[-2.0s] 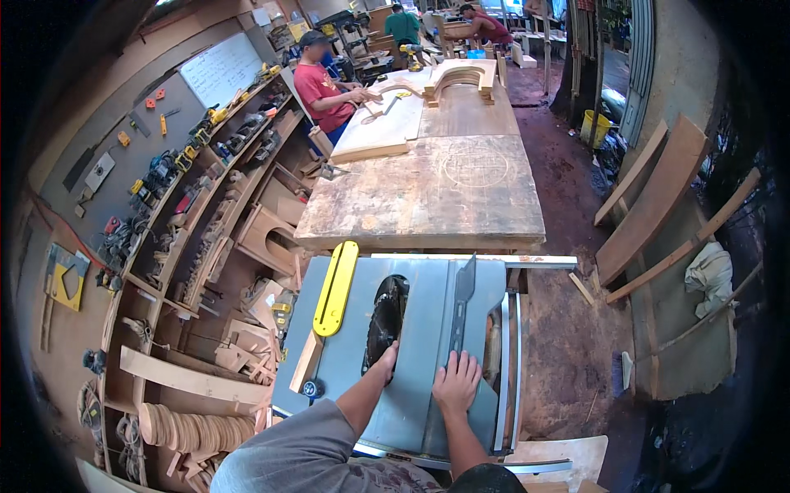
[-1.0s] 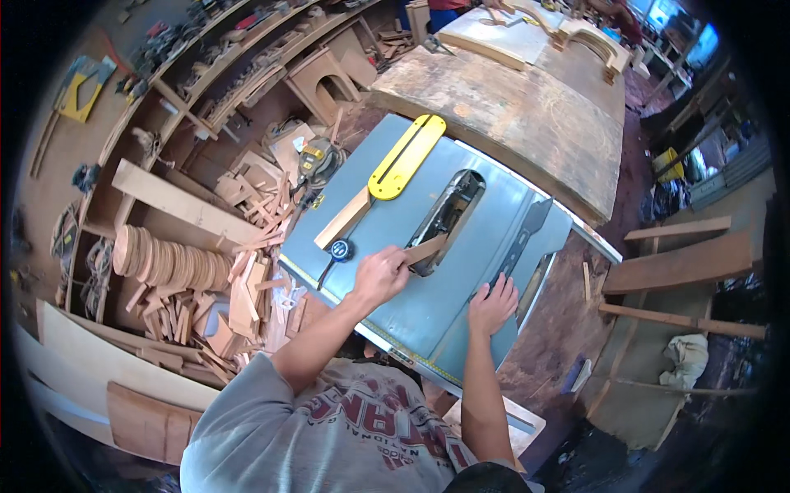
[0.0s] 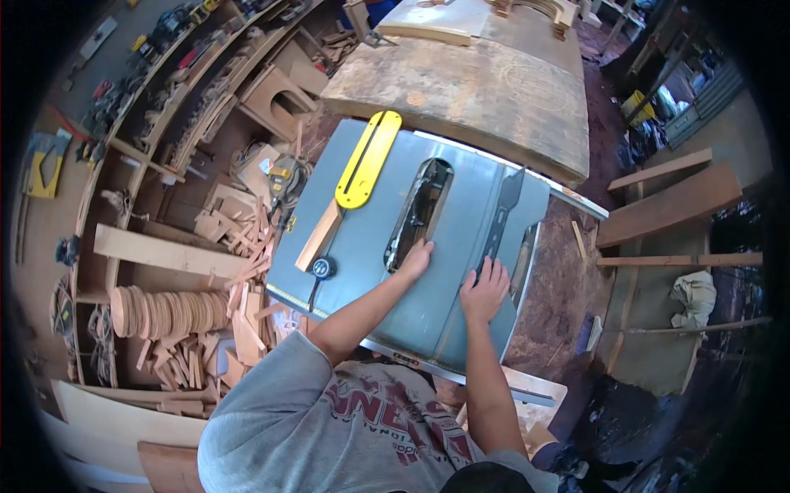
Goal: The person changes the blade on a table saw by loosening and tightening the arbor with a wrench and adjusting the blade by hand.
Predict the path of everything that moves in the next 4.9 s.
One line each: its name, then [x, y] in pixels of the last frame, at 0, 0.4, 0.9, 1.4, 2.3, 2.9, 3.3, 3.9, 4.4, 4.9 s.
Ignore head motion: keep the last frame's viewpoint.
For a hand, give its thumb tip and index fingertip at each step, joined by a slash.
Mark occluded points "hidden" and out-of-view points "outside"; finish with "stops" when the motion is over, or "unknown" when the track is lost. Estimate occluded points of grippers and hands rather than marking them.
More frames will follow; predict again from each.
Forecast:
left hand: [430, 241]/[429, 243] [431, 224]/[444, 239] stops

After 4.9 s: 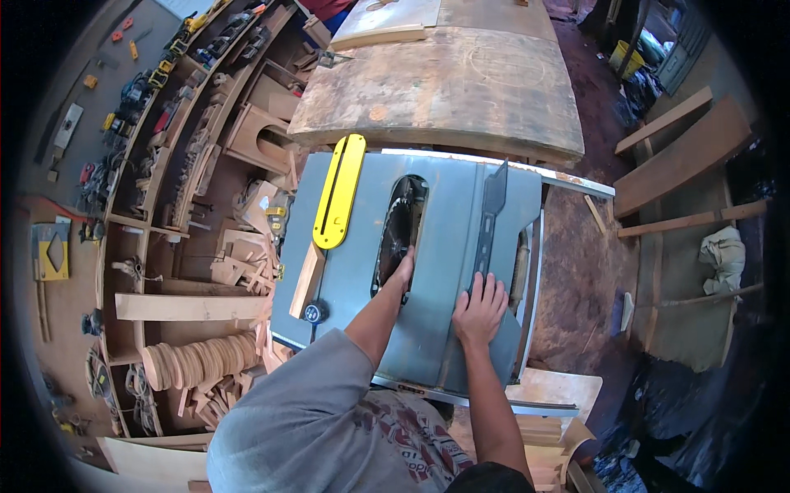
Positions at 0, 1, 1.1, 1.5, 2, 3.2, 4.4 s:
left hand: [413, 245]/[432, 257] [419, 250]/[430, 264] [410, 251]/[415, 262] [425, 246]/[430, 257] [412, 255]/[421, 263] [413, 254]/[416, 250] [411, 270]/[419, 269]

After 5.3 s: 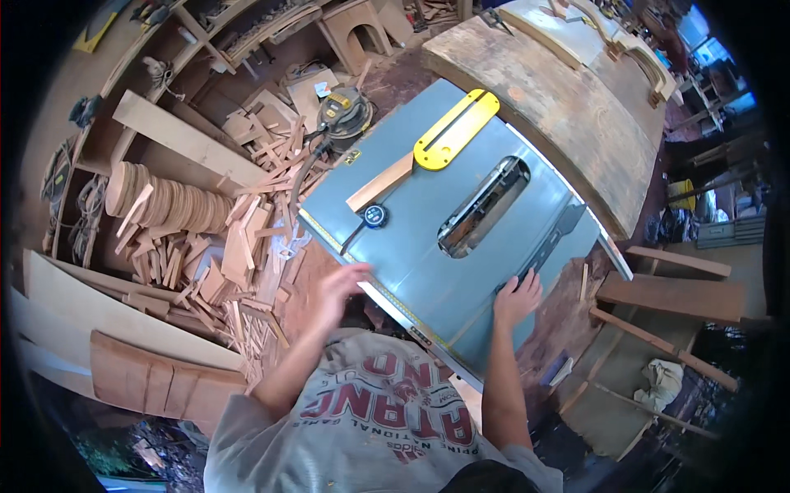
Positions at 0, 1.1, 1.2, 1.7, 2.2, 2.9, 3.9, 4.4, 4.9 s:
left hand: [353, 277]/[363, 269] [474, 217]/[479, 236] [474, 217]/[477, 236] [470, 219]/[472, 237] [470, 219]/[471, 238] [472, 216]/[471, 234] [467, 219]/[460, 225] [465, 229]/[456, 232] [458, 264]/[452, 257]

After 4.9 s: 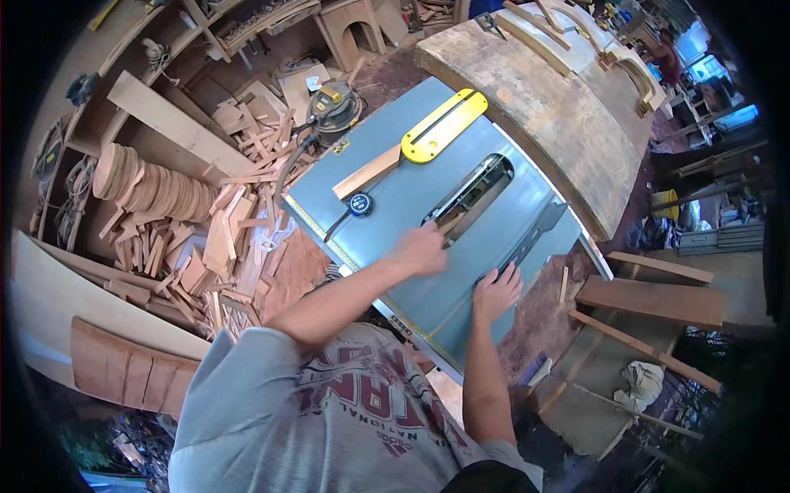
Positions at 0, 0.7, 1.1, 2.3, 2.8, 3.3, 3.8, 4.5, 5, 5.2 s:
small wood sliver: [444, 244] [84, 297] hidden hidden hidden hidden hidden hidden hidden hidden
left hand: [438, 253]/[432, 246] [245, 350]/[235, 336] [277, 323]/[278, 321] [364, 295]/[369, 285] [384, 280]/[388, 272] [408, 276]/[414, 269] [424, 222]/[426, 219] [424, 225]/[427, 220] [429, 218]/[427, 218] [429, 217]/[429, 217]

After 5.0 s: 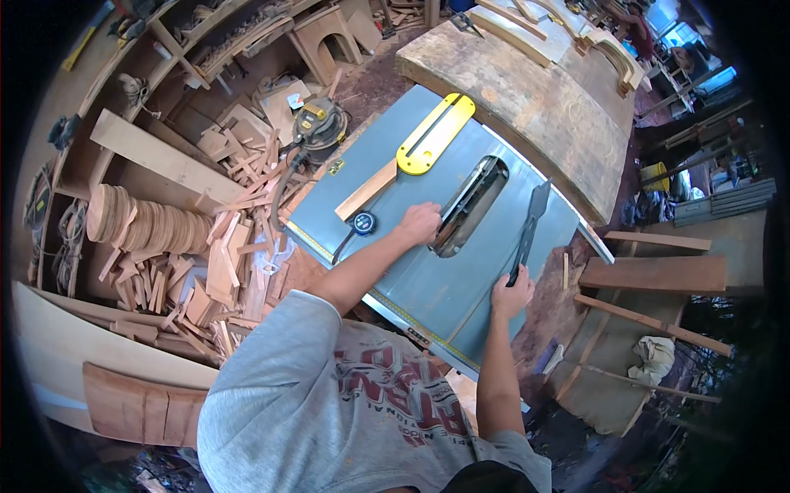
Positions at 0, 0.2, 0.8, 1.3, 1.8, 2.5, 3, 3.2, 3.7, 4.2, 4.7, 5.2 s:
wide flat wood offcut: hidden hidden hidden hidden [456, 216] [358, 218] hidden hidden hidden hidden hidden hidden
narrow wood offcut: hidden hidden hidden hidden hidden [442, 237] [442, 237] [442, 237] [136, 220] hidden hidden hidden
left hand: [434, 228]/[432, 228] [434, 227]/[433, 227] [440, 218]/[439, 217] [441, 220]/[441, 216] [450, 223]/[449, 217] [296, 191]/[283, 191] [317, 279]/[308, 262] [429, 265]/[407, 246] [164, 249]/[172, 241] [431, 294]/[435, 286] [460, 289]/[462, 272] [431, 298]/[433, 292]

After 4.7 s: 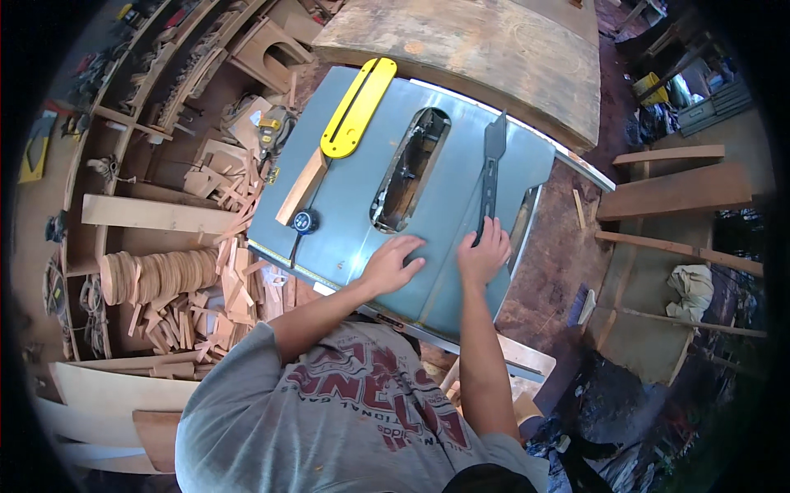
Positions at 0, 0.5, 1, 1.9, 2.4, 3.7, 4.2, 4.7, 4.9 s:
black plastic push stick: [490, 176] [491, 177] [488, 182] [470, 173] [435, 160] [439, 143] [439, 147] [433, 159] [430, 182]
left hand: [421, 262]/[421, 242] [387, 279]/[392, 272] [342, 276]/[347, 269] [301, 278]/[304, 272] [294, 287]/[297, 282] [290, 295]/[292, 289] stops
right hand: [475, 235]/[489, 219] [480, 234]/[493, 217] [487, 246]/[507, 236] [510, 174]/[512, 160] [458, 152]/[461, 142] [455, 110]/[456, 111] [458, 115]/[459, 117] [457, 121]/[458, 122] [457, 145]/[459, 147]

